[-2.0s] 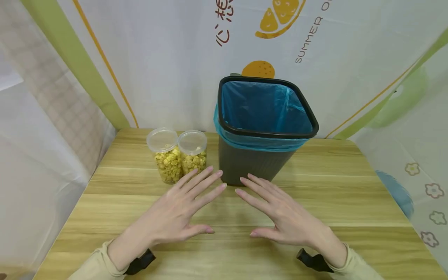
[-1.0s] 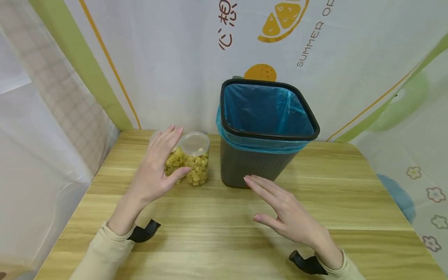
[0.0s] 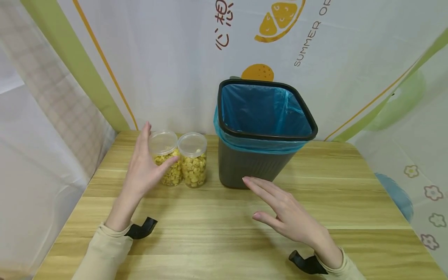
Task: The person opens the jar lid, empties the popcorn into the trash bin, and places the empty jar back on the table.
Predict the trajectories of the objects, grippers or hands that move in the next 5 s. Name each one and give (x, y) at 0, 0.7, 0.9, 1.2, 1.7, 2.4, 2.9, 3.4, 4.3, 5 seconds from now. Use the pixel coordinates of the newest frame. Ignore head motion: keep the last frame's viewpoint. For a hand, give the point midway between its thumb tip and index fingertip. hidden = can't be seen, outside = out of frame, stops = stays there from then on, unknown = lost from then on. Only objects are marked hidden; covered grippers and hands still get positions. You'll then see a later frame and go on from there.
clear plastic popcorn jar: (167, 162) (167, 162) (167, 162) (162, 160) (163, 160) (204, 183) (220, 200) (222, 207) (221, 206) (218, 205)
round clear plastic lid: (162, 142) (162, 142) (162, 142) (158, 137) (165, 135) (218, 169) (243, 192) (254, 204) (249, 207) (251, 203)
left hand: (159, 140) (160, 152) (160, 152) (155, 147) (161, 146) (205, 177) (225, 195) (233, 204) stops

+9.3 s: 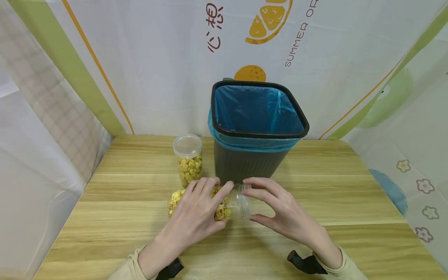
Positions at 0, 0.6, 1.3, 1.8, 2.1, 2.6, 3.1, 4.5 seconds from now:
round clear plastic lid: (246, 201) (247, 199) (263, 200) (279, 199) (290, 199) (298, 201) (300, 201) (303, 204)
right hand: (243, 207) (245, 205) (261, 202) (277, 200) (283, 200) (292, 201) (295, 200) (302, 169)

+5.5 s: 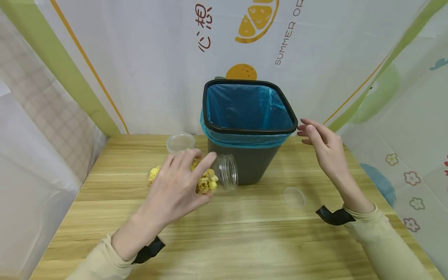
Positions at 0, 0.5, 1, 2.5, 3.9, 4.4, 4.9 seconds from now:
clear plastic popcorn jar: (197, 176) (192, 166) (188, 145) (197, 87) (205, 74) (205, 72) (207, 69)
left hand: (209, 174) (206, 162) (203, 142) (216, 88) (227, 77) (227, 79) (225, 82)
right hand: (301, 123) (294, 110) (287, 109) (284, 114) stops

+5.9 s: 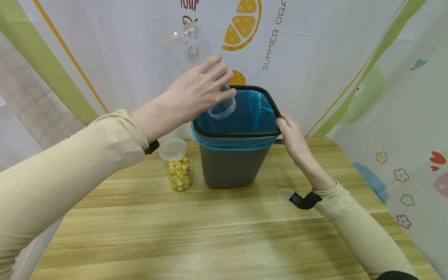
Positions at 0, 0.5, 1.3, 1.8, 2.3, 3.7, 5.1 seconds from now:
clear plastic popcorn jar: (201, 72) (205, 71) (177, 75) (163, 73) (147, 87) (136, 137) (143, 149)
left hand: (215, 92) (215, 93) (195, 77) (171, 73) (153, 81) (135, 130) (139, 141)
right hand: (270, 118) (270, 118) (270, 118) (270, 118) (269, 118) (284, 126) (282, 144)

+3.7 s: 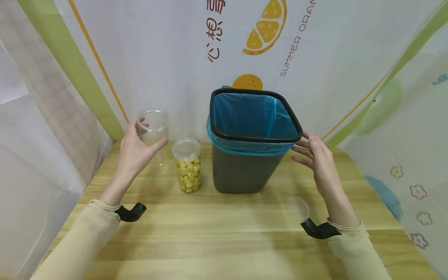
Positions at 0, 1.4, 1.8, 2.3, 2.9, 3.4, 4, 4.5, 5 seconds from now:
clear plastic popcorn jar: (155, 136) (159, 148) stops
left hand: (151, 129) (153, 140) (152, 141) (150, 141) (146, 138) (145, 136) (164, 144) (177, 152) (182, 157)
right hand: (303, 133) (299, 151) (299, 152) (302, 151) stops

